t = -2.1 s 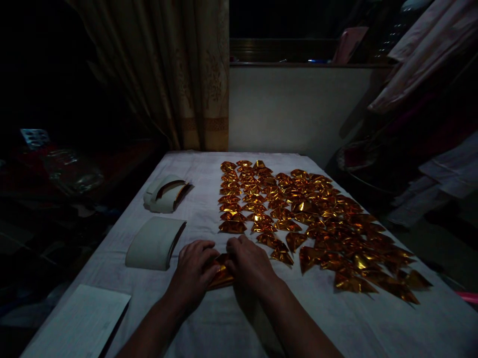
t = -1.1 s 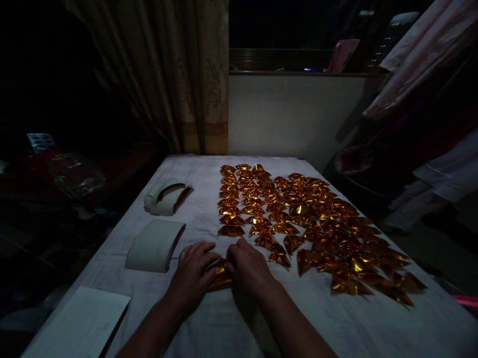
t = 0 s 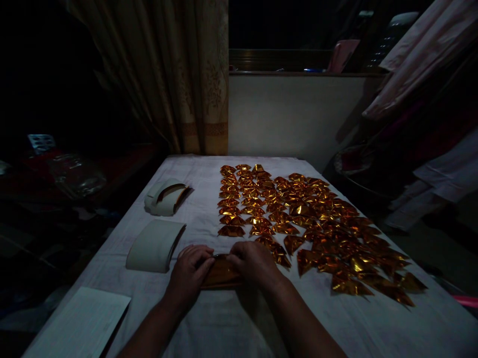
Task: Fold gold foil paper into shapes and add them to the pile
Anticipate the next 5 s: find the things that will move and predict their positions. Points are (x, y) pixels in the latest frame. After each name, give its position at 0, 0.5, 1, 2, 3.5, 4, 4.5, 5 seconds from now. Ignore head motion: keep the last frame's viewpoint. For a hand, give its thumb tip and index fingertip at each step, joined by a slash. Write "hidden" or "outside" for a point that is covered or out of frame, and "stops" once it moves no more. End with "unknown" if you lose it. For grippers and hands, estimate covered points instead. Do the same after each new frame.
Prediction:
right hand: (230, 257)/(230, 260) (232, 254)/(230, 257) (232, 252)/(230, 255) (237, 253)/(233, 256) (223, 264)/(221, 263) (227, 274)/(225, 271) (239, 310)/(227, 278) (225, 294)/(222, 261)

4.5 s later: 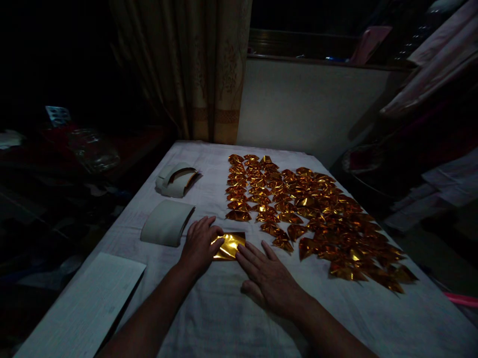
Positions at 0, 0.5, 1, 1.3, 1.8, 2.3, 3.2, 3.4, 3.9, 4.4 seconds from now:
left hand: (220, 240)/(222, 235) (220, 238)/(221, 235) (227, 256)/(222, 236) (219, 256)/(219, 234) (211, 256)/(218, 233) (210, 257)/(219, 233) (218, 285)/(223, 256) (215, 272)/(223, 256) (217, 258)/(219, 259) (218, 249)/(216, 255)
right hand: (243, 283)/(232, 256) (231, 269)/(228, 241) (238, 282)/(232, 253) (238, 282)/(233, 252) (217, 282)/(218, 249) (234, 270)/(235, 242) (223, 283)/(224, 253) (237, 282)/(237, 254) (237, 261)/(236, 256) (243, 251)/(243, 254)

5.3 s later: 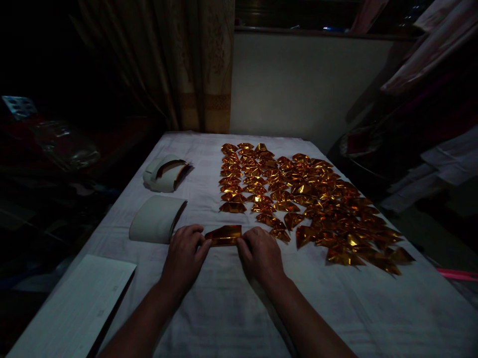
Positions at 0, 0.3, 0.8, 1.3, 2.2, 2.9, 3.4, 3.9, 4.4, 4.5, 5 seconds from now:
gold foil paper sheet: (223, 236) (223, 236) (223, 237) (221, 236) (224, 236) (223, 235) (223, 235) (224, 235) (224, 235) (225, 234) (224, 249)
left hand: (208, 240)/(204, 246) (208, 239)/(204, 248) (208, 240)/(204, 244) (207, 240)/(207, 242) (220, 260)/(225, 242) (206, 257)/(214, 242) (207, 250)/(211, 239) (208, 241)/(204, 229) (206, 239)/(206, 239) (204, 238)/(205, 240) (211, 226)/(214, 202)
right hand: (241, 238)/(242, 244) (241, 239)/(243, 244) (242, 239)/(243, 238) (220, 266)/(218, 241) (233, 264)/(231, 238) (216, 271)/(216, 242) (236, 267)/(235, 242) (242, 247)/(236, 241) (245, 247)/(237, 240) (248, 246)/(241, 237) (245, 236)/(238, 223)

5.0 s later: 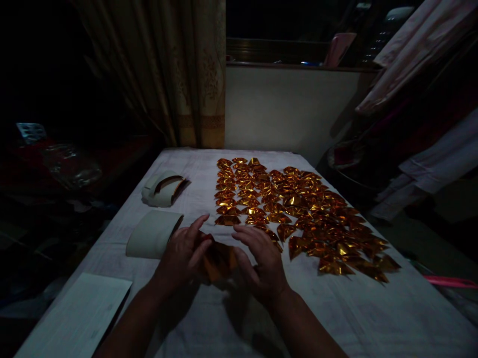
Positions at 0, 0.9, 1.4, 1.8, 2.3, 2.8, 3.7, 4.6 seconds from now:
gold foil paper sheet: (219, 262) (225, 228) (224, 251) stops
left hand: (207, 240)/(210, 216) (235, 274)/(228, 237) (211, 268)/(223, 265) (216, 267)/(219, 266) (211, 256)/(210, 252) (212, 257)/(213, 253) (217, 288)/(219, 259) (213, 260)/(214, 249)
right hand: (238, 248)/(231, 236) (238, 228)/(242, 232) (244, 270)/(232, 251) (240, 271)/(238, 271) (238, 255)/(240, 262) (239, 256)/(240, 259) (227, 263)/(221, 247) (238, 267)/(233, 255)

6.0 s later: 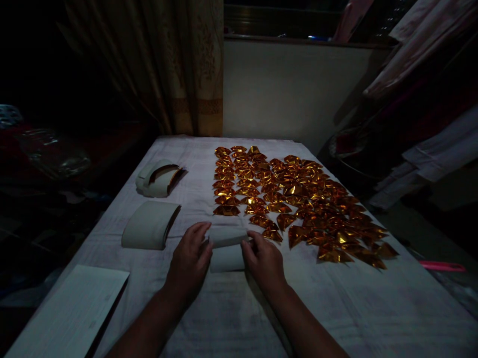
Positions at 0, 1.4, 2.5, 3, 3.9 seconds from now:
left hand: (209, 242)/(212, 225) (230, 273)/(229, 250) (229, 269)/(229, 250) (231, 271)/(230, 250) (225, 266)/(229, 247)
right hand: (245, 241)/(243, 235) (255, 272)/(235, 248) (248, 262)/(237, 245) (242, 270)/(234, 238) (241, 255)/(231, 250)

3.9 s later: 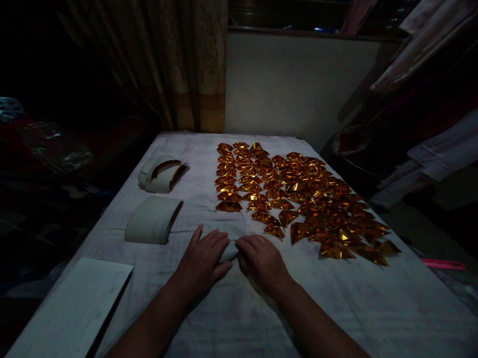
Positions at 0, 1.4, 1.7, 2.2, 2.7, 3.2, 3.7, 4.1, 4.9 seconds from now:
gold foil paper sheet: (230, 250) (223, 235) (224, 237) (225, 236) (223, 236) (221, 237) (223, 239) stops
left hand: (227, 261)/(231, 243) (233, 264)/(238, 245) (232, 265)/(237, 246) (232, 264)/(237, 246) (233, 265)/(237, 246) (216, 270)/(221, 250) (205, 267)/(211, 252) (211, 251)/(219, 245) (212, 250)/(214, 248)
right hand: (243, 250)/(233, 245) (239, 238)/(241, 243) (239, 237)/(241, 242) (242, 233)/(242, 234) (236, 262)/(231, 241) (227, 266)/(229, 240) (235, 267)/(235, 241) (235, 265)/(234, 240) (226, 255)/(220, 245)

